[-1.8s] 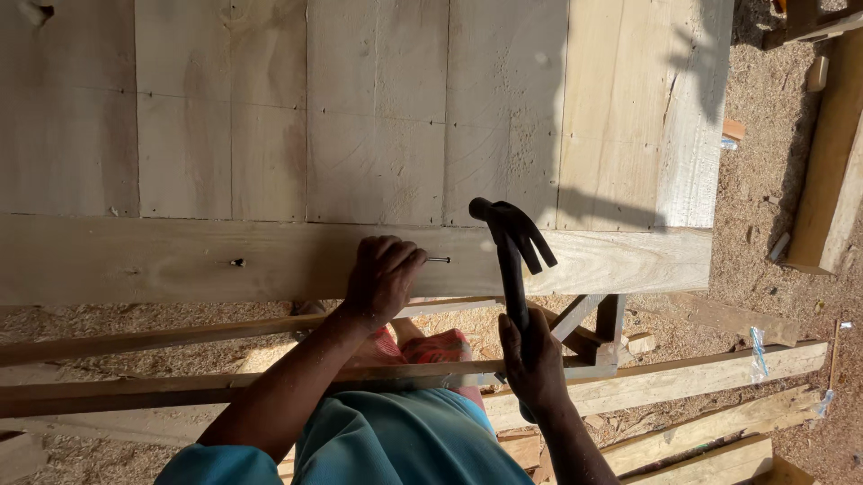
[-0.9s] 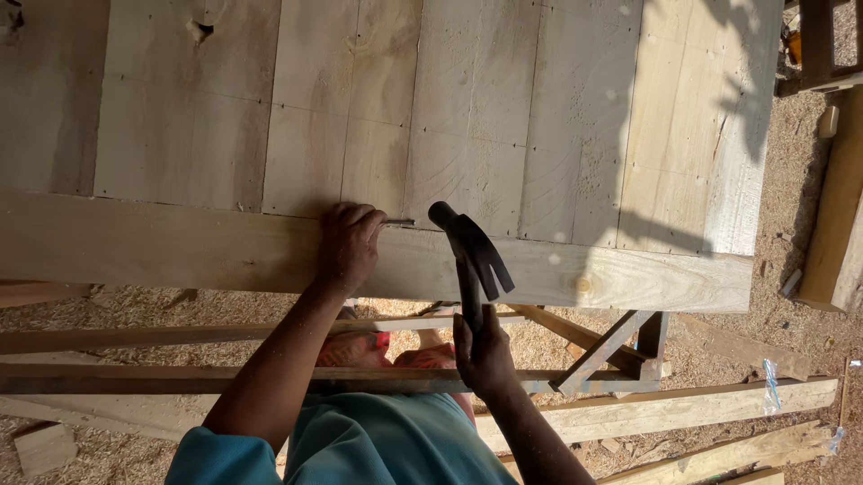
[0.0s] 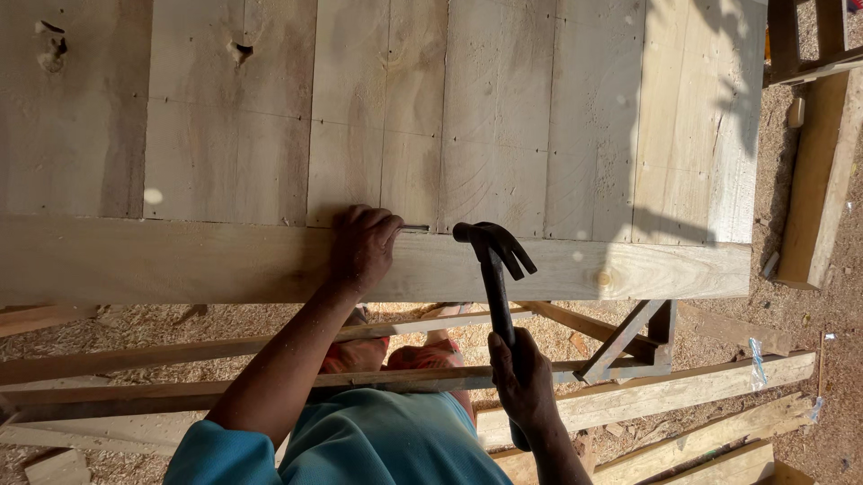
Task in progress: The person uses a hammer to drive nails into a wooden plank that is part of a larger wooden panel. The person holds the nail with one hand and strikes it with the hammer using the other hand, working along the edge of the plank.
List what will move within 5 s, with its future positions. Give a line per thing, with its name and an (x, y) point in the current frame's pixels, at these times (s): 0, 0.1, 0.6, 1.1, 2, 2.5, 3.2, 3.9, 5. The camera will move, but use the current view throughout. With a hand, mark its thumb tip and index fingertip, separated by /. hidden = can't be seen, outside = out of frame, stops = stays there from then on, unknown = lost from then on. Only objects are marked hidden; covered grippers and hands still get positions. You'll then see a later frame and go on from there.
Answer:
black claw hammer: (498, 303) (503, 289) (513, 321) (496, 323) (335, 294) (383, 326) (315, 294) (284, 338) (183, 334)
long steel nail: (411, 228) (412, 225) (437, 278) (298, 225) (297, 226) (238, 235) (265, 222) (113, 216) (70, 213)
left hand: (399, 231)/(399, 225) (399, 227)/(400, 220) (416, 279)/(422, 269) (279, 240)/(280, 230) (268, 246)/(277, 223) (225, 249)/(221, 239) (246, 229)/(247, 222) (93, 222)/(92, 209) (50, 217)/(49, 207)
right hand: (497, 342)/(499, 354) (498, 341)/(498, 346) (511, 342)/(517, 354) (494, 344)/(497, 358) (332, 320)/(354, 322) (378, 349)/(392, 362) (304, 322)/(324, 329) (270, 362)/(285, 380) (164, 366)/(183, 380)

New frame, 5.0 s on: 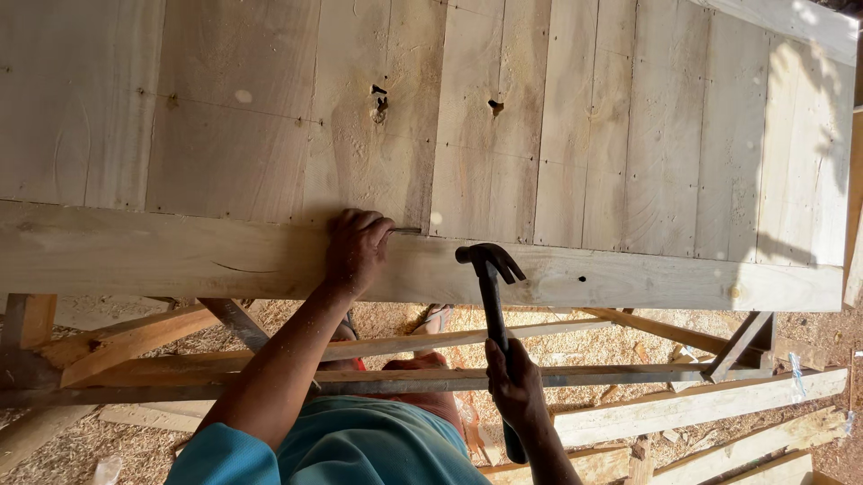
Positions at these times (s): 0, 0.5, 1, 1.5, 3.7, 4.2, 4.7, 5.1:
black claw hammer: (494, 323) (478, 306) (468, 326) (422, 286) (432, 292) (438, 337) (322, 306) (298, 278)
long steel nail: (403, 229) (408, 243) (345, 223) (347, 229) hidden (251, 207) (245, 199) (242, 203)
left hand: (388, 232)/(390, 224) (393, 249)/(396, 241) (328, 222)/(326, 214) (331, 234)/(332, 228) unknown
right hand: (492, 346)/(491, 358) (470, 322)/(477, 337) (462, 339)/(467, 357) (404, 315)/(417, 324) (447, 343)/(449, 338) (429, 357)/(439, 367) (307, 335)/(324, 349) (289, 294)/(311, 306)

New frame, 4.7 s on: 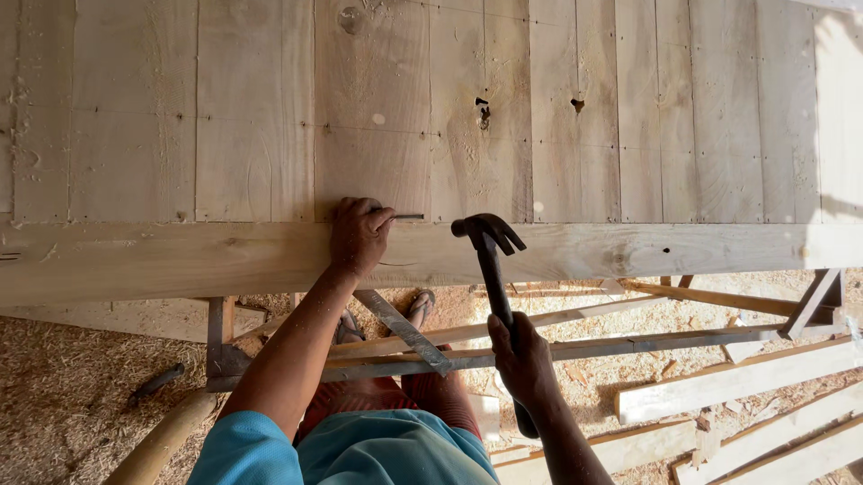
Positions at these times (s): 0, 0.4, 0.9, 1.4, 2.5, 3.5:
black claw hammer: (496, 296) (464, 276) (491, 300) (457, 268) (365, 280) (375, 279)
long steel nail: (406, 216) (406, 219) (349, 219) (356, 218) (298, 216) (274, 217)
left hand: (391, 221)/(391, 215) (390, 221)/(394, 215) (338, 228)/(338, 219) (335, 226)/(337, 217) (280, 224)/(280, 216) (253, 228)/(253, 216)
right hand: (494, 319)/(499, 332) (463, 289)/(474, 299) (492, 313)/(503, 323) (449, 293)/(456, 277) (328, 313)/(344, 312) (371, 317)/(385, 319)

